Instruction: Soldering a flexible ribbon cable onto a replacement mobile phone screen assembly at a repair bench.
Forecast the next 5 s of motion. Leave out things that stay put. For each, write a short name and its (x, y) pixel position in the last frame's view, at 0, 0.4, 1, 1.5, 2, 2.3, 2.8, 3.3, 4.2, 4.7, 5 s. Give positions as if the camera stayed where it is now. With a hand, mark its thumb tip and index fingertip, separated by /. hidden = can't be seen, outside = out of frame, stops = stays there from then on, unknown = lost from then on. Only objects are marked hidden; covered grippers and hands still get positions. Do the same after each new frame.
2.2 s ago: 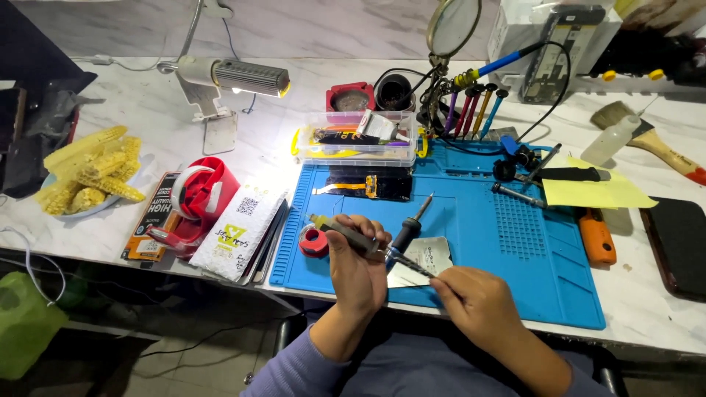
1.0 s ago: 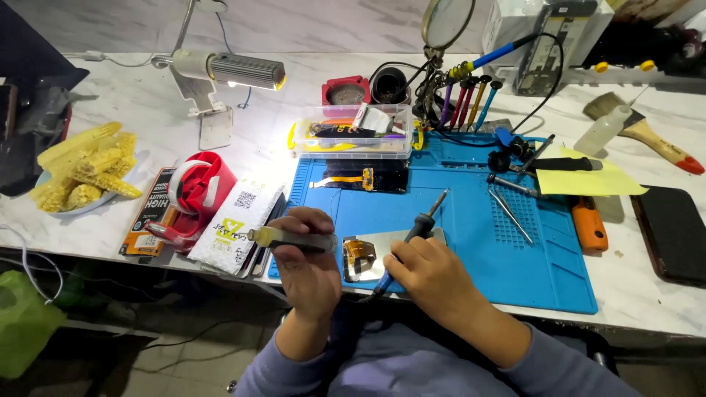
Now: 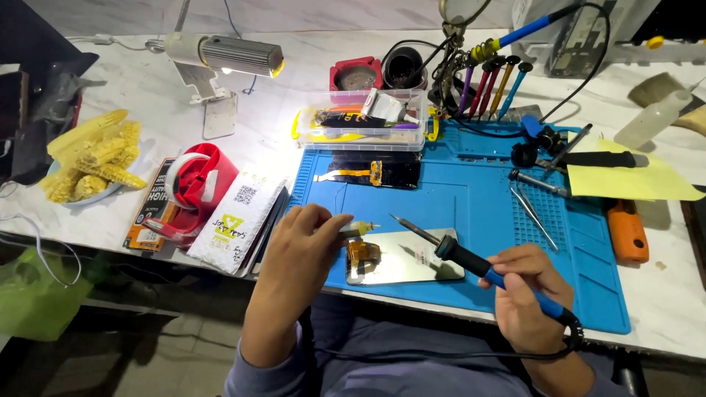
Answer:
blue and black soldering iron: (472, 262) (473, 261) (461, 282) (450, 284) (449, 284) (448, 285) (448, 287) (446, 286) (439, 291) stops
yellowish flux syringe: (353, 229) (352, 234) (360, 244) stops
left hand: (340, 235)/(348, 216) (343, 240)/(347, 221) (345, 246)/(358, 226) (335, 248)/(355, 225) (336, 249)/(356, 228) (340, 250)/(358, 228) (344, 251)/(359, 230) (334, 250)/(357, 231) (345, 251)/(353, 240) (357, 253)/(346, 250) (358, 257)/(348, 248)
right hand: (507, 274)/(498, 270) (475, 281)/(490, 274) (486, 303)/(478, 282) (474, 302)/(466, 288) (471, 302)/(463, 288) (471, 302)/(463, 288) (469, 302)/(461, 289) (464, 300)/(456, 287) (456, 310)/(447, 294) (458, 302)/(447, 288) (458, 302)/(447, 288)

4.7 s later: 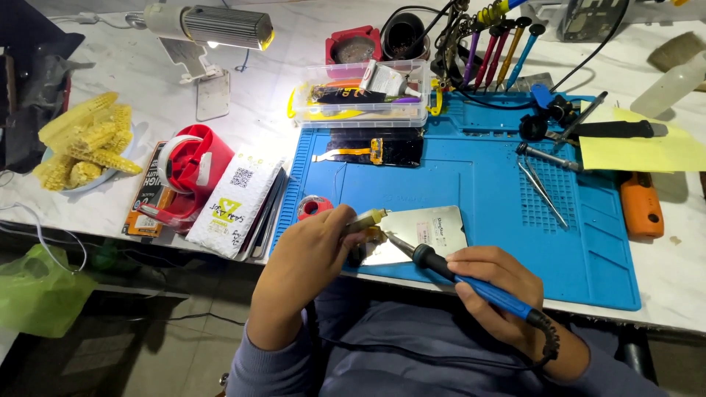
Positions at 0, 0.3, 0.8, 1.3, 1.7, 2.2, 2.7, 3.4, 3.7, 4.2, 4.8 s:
left hand: (357, 235)/(345, 231) (359, 238)/(348, 229) (355, 239)/(343, 227) (355, 240)/(343, 228) (356, 241)/(344, 228) (356, 239)/(344, 229) (355, 240)/(344, 230) (356, 242)/(343, 229) (356, 242)/(345, 228) (356, 244)/(349, 230) (349, 248)/(358, 229)
right hand: (462, 283)/(451, 269) (462, 283)/(451, 269) (464, 289)/(453, 275) (472, 282)/(460, 268) (470, 284)/(458, 270) (466, 283)/(454, 269) (470, 275)/(460, 263) (470, 277)/(458, 263) (473, 277)/(459, 265) (463, 279)/(450, 266) (478, 277)/(468, 264)

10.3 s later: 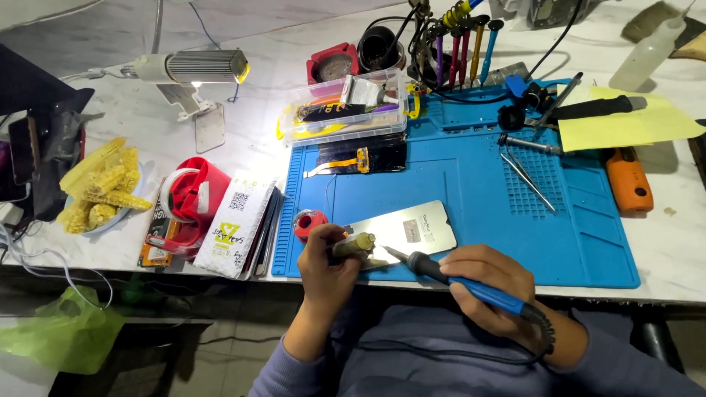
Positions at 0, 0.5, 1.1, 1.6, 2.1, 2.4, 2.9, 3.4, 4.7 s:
blue and black soldering iron: (437, 272) (427, 273) (433, 274) (429, 275) (429, 275) (428, 272) (505, 236) (501, 230) (443, 283)
yellowish flux syringe: (352, 245) (352, 246) (349, 243) (348, 243) (350, 241) (350, 240) (365, 218) (367, 192) (358, 206)
silver-backed phone screen with ribbon cable: (402, 233) (401, 235) (400, 232) (400, 233) (400, 235) (399, 236) (404, 241) (418, 224) (409, 262)
left hand: (345, 255)/(338, 234) (347, 252)/(338, 234) (345, 252)/(336, 233) (346, 253)/(337, 234) (344, 252)/(338, 234) (345, 251)/(340, 233) (366, 232)/(364, 221) (355, 212)/(360, 190) (374, 210)/(368, 218)
right hand: (454, 282)/(444, 271) (441, 285)/(430, 272) (451, 287)/(440, 272) (448, 292)/(438, 276) (442, 292)/(435, 273) (440, 292)/(434, 272) (506, 276)/(503, 257) (500, 266)/(504, 250) (460, 295)/(450, 281)

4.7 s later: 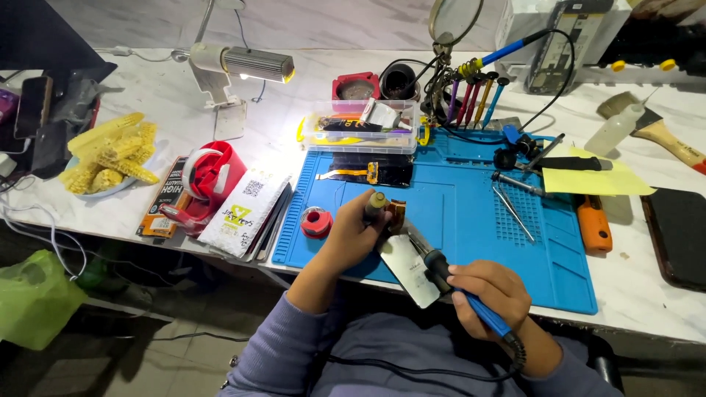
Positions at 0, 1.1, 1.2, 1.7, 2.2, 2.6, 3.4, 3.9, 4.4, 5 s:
blue and black soldering iron: (445, 280) (438, 276) (437, 276) (434, 278) (431, 281) (429, 283) (430, 280) stops
silver-backed phone screen with ribbon cable: (410, 265) (410, 256) (409, 256) (409, 254) (407, 255) (408, 254) (407, 250) stops
left hand: (388, 212)/(382, 218) (378, 210)/(372, 212) stops
right hand: (459, 291)/(451, 280) (444, 284)/(440, 274) (443, 284)/(438, 274) (440, 289)/(437, 277) (441, 291)/(437, 280) (435, 295)/(431, 286) (435, 290)/(432, 282) (432, 288)/(429, 280) stops

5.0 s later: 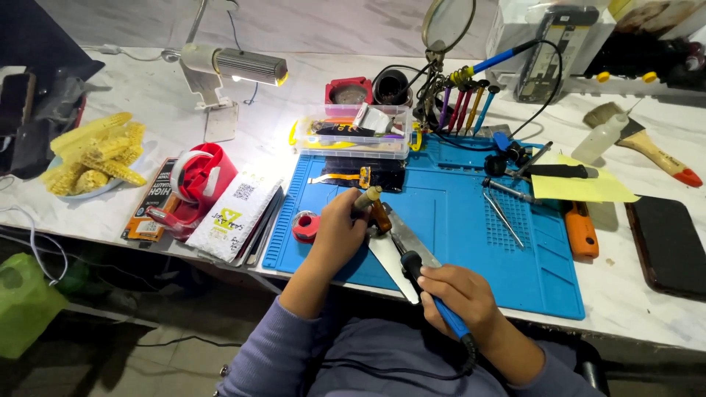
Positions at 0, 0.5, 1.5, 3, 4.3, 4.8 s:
silver-backed phone screen with ribbon cable: (402, 253) (402, 253) (403, 252) (405, 248) (414, 237) (413, 250)
right hand: (424, 291)/(422, 283) (424, 301)/(421, 292) (418, 298)/(416, 287) (423, 290)/(422, 281) (410, 290)/(410, 278) (433, 302)/(431, 289)

